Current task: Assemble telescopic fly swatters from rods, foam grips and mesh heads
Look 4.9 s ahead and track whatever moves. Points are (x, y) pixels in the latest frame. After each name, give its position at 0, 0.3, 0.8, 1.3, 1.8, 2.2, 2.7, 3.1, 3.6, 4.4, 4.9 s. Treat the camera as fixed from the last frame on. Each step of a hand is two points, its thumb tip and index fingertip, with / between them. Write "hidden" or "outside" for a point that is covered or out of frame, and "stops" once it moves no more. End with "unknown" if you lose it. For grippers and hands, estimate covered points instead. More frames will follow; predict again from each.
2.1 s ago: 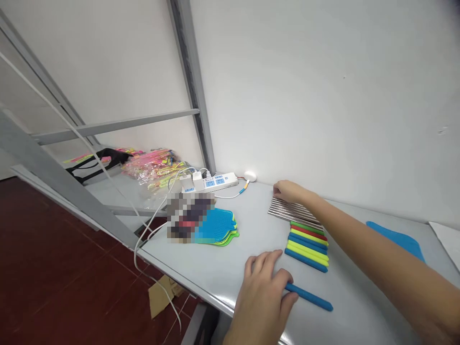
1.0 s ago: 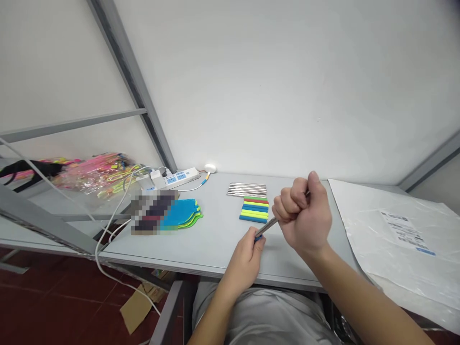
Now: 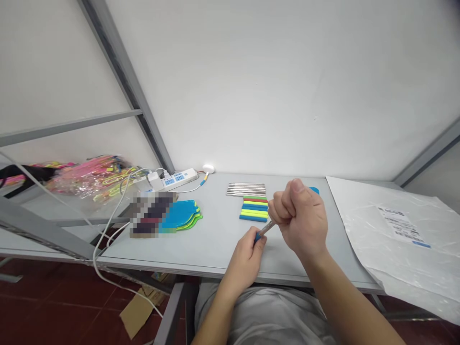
telescopic metal rod: (276, 220) (274, 220) (270, 223) (259, 228) hidden hidden hidden hidden hidden (290, 228) (292, 231)
left hand: (264, 236)/(264, 245) (264, 237)/(264, 245) (264, 236)/(264, 245) (263, 235)/(265, 242) (261, 238)/(267, 225) (259, 238)/(266, 224) (259, 238)/(267, 227) (261, 238)/(268, 228) (262, 237)/(265, 235) (245, 243)/(243, 257) (231, 233)/(234, 252)
right hand: (295, 180)/(298, 213) (295, 176)/(298, 209) (291, 179)/(295, 212) (270, 188)/(270, 216) (254, 203)/(260, 224) (253, 207)/(257, 226) (249, 212)/(257, 229) (252, 215)/(256, 232) (280, 203)/(276, 224) (306, 207)/(298, 222) (291, 227)/(281, 228)

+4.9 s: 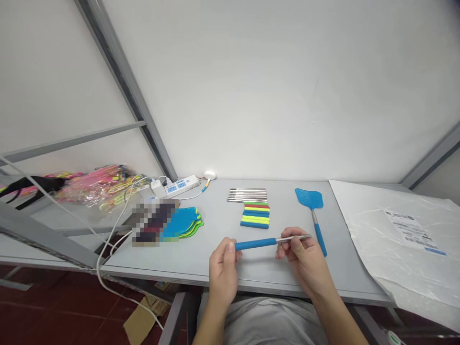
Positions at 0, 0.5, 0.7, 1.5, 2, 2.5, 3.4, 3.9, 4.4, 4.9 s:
blue foam grip: (255, 243) (265, 254) (261, 254) (233, 251) (217, 249) (252, 260) (256, 272) hidden hidden hidden
telescopic metal rod: (292, 239) (304, 248) (298, 241) (162, 236) (225, 231) (273, 242) (282, 251) (276, 256) (274, 254) (268, 262)
blue mesh swatter head: (180, 220) (180, 220) (180, 220) (171, 230) (264, 181) (317, 217) (327, 219) (319, 224) (315, 226) (308, 235)
left hand: (230, 242)/(233, 261) (243, 245)/(243, 270) (245, 250)/(242, 279) (162, 248)/(176, 247) (219, 244)/(231, 248) (266, 254)/(271, 245) (273, 266)/(278, 254) (272, 266)/(280, 267) (268, 263)/(275, 266) (272, 264)/(277, 276)
right hand: (291, 234)/(281, 235) (289, 248)/(283, 249) (279, 245)/(274, 250) (180, 237)/(173, 229) (263, 194)/(264, 207) (300, 226)/(298, 233) (308, 231)/(307, 242) (300, 238)/(302, 251) (297, 238)/(299, 250) (277, 252)/(278, 265)

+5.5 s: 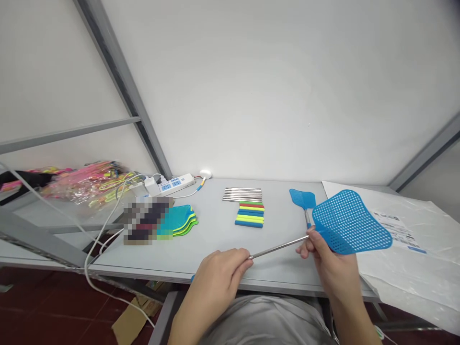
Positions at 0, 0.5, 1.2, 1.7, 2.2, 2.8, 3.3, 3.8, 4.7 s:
blue foam grip: (205, 273) (217, 272) (175, 242) (183, 241) (191, 239) (189, 252) (238, 255) (177, 250) (266, 244)
telescopic metal rod: (277, 248) (291, 247) (297, 237) (335, 241) (349, 238) (333, 241) (338, 250) (275, 243) (297, 238)
blue mesh swatter head: (350, 222) (369, 221) outside outside hidden hidden (440, 240) (389, 235) (349, 232)
left hand: (247, 260)/(248, 271) (260, 261)/(261, 272) (212, 242)/(214, 242) (220, 243)/(223, 243) (202, 239)/(197, 237) (165, 248)/(174, 251) (215, 253)/(222, 255) (152, 242)/(159, 246) (266, 248)/(265, 243)
right hand: (312, 233)/(312, 231) (272, 249)/(267, 256) (381, 225)/(368, 227) (337, 236)/(327, 238) (380, 227)/(365, 233) (335, 233)/(331, 239) (278, 252)/(272, 251) (370, 227)/(347, 227) (324, 225)/(303, 216)

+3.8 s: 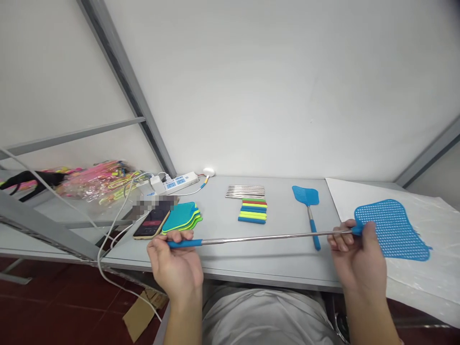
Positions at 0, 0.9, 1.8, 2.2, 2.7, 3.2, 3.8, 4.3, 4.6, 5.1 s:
blue foam grip: (183, 243) (268, 239) (298, 225) (298, 224) (300, 228) (301, 233) stops
telescopic metal rod: (277, 237) (296, 234) (294, 210) (296, 213) stops
blue mesh swatter head: (391, 229) (350, 227) (292, 192) stops
blue foam grip: (252, 220) (252, 220) (252, 220) (252, 220) (252, 220) (250, 224) (250, 228) (235, 232) (244, 242) (243, 242)
telescopic metal rod: hidden hidden hidden hidden hidden (245, 185) (248, 179) (272, 170) (273, 195) (253, 212)
left hand: (159, 236)/(166, 240) (269, 243)/(267, 238) (301, 213)/(292, 226) (301, 221)/(299, 233) (236, 221)/(243, 221) (231, 227)/(239, 222) (237, 233)/(241, 223) (236, 229)/(238, 228) (246, 239)/(251, 236) (247, 240)/(249, 245)
right hand: (372, 221)/(349, 222) (326, 220)/(305, 211) (306, 223)/(306, 215) (304, 219)/(305, 216) (289, 208)/(289, 206) (237, 181)/(237, 184) (239, 180)/(240, 178) (266, 158)/(268, 169) (281, 167)/(282, 194) (255, 189)/(261, 216)

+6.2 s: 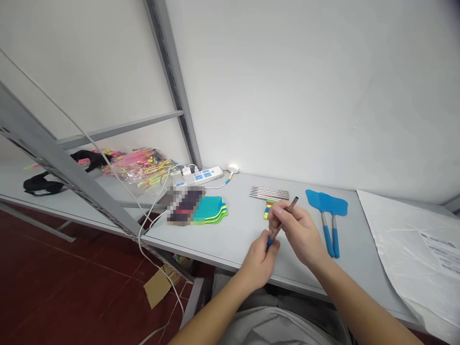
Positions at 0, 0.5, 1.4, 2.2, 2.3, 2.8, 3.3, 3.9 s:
blue foam grip: (270, 242) (266, 238) (268, 240) (206, 245) (208, 247) (222, 250) (278, 241) (244, 234)
telescopic metal rod: (283, 218) hidden hidden (186, 228) (190, 231) (208, 223) (292, 231) (238, 208)
blue mesh swatter head: (208, 208) (208, 208) (208, 208) (207, 212) (207, 212) (221, 209) (314, 217) (279, 204)
neon yellow mesh swatter head: hidden hidden hidden (204, 223) (205, 225) (219, 206) (318, 213) (283, 202)
left hand: (277, 240)/(280, 242) (276, 240)/(282, 231) (277, 236)/(282, 223) (195, 227)/(203, 232) (198, 228)/(207, 233) (217, 230)/(223, 240) (292, 238)/(287, 247) (250, 217)/(251, 224)
right hand: (277, 207)/(273, 219) (264, 202)/(270, 229) (267, 207)/(277, 226) (210, 229)/(205, 215) (211, 229)/(206, 217) (233, 205)/(227, 204) (323, 220)/(320, 213) (295, 212)/(293, 207)

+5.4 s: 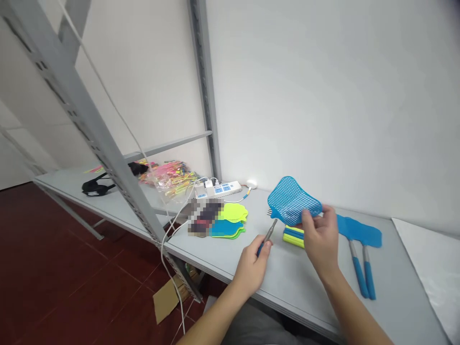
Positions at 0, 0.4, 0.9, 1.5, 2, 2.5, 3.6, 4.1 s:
telescopic metal rod: (270, 231) (299, 248) (306, 256) (309, 258) (317, 271) (329, 279) (341, 284) (370, 302)
blue mesh swatter head: (293, 201) (349, 252) (361, 262) (362, 263) (379, 277) (402, 284) (427, 300) (449, 305)
left hand: (270, 243)/(273, 248) (291, 254)/(297, 248) (295, 259)/(298, 255) (298, 263)/(300, 257) (303, 272)/(308, 267) (315, 285)/(317, 279) (326, 283)/(319, 283) (358, 312)/(346, 325)
right hand: (305, 210)/(311, 209) (367, 269)/(370, 270) (376, 282)/(371, 276) (376, 283)/(371, 276) (353, 281)/(347, 287) (366, 282)/(358, 283) (381, 293)/(380, 310) (404, 299)/(379, 310)

